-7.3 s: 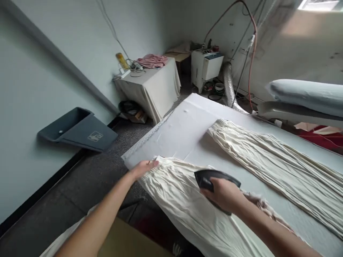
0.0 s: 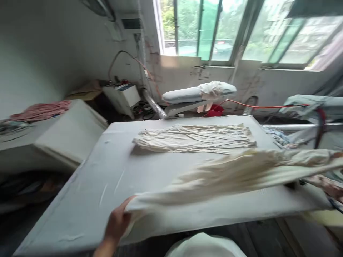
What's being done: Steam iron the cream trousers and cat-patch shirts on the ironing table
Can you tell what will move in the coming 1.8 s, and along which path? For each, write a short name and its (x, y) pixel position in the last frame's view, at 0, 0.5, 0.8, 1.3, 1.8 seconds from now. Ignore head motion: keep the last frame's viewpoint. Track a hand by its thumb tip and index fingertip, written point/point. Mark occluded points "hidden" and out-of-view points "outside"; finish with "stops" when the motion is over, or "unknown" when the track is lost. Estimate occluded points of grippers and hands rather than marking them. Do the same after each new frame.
black steam iron: (294, 185) (294, 185) (294, 185) (273, 192) (235, 164)
cream trousers: (228, 178) (169, 165) (187, 179) (191, 172) (206, 183)

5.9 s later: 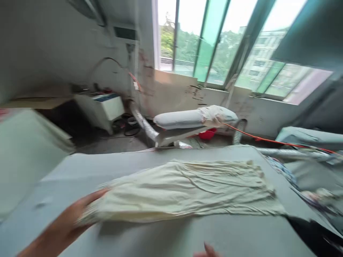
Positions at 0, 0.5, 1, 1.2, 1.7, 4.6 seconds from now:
cream trousers: hidden (183, 230) outside outside outside outside
right hand: (202, 230)/(196, 235) (275, 219)/(273, 222) (288, 250)/(285, 247) (283, 231)/(279, 232) (306, 237)/(299, 236) outside

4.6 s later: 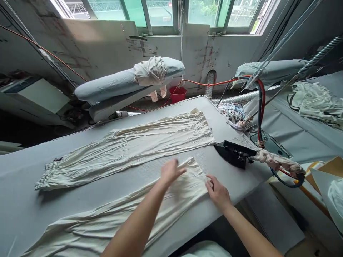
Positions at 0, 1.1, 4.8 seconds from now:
black steam iron: (234, 154) (170, 192) (239, 156)
cream trousers: (118, 218) (112, 252) hidden
cream trousers: (129, 148) (129, 148) (112, 153)
left hand: (186, 167)/(180, 166) (53, 235)/(54, 234) (35, 177)/(42, 175)
right hand: (207, 183)/(206, 176) (152, 209)/(160, 202) unknown

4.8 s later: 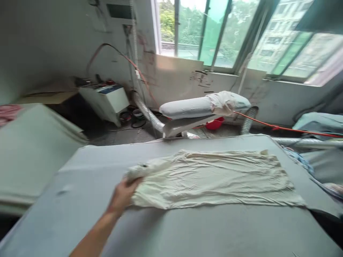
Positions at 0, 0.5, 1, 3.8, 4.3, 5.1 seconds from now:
cream trousers: (214, 178) (207, 200) (198, 223) outside (154, 223) outside

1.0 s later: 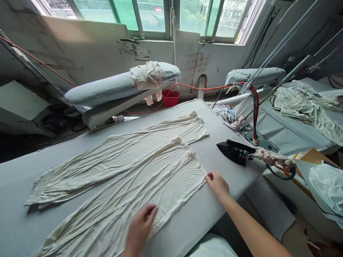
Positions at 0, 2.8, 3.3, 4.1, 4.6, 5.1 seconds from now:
black steam iron: (234, 152) (234, 152) (234, 152) (234, 152) (214, 175) (180, 193)
cream trousers: (126, 200) (144, 230) (77, 233) (125, 236) (149, 233) outside
left hand: (159, 202)/(159, 204) outside unknown

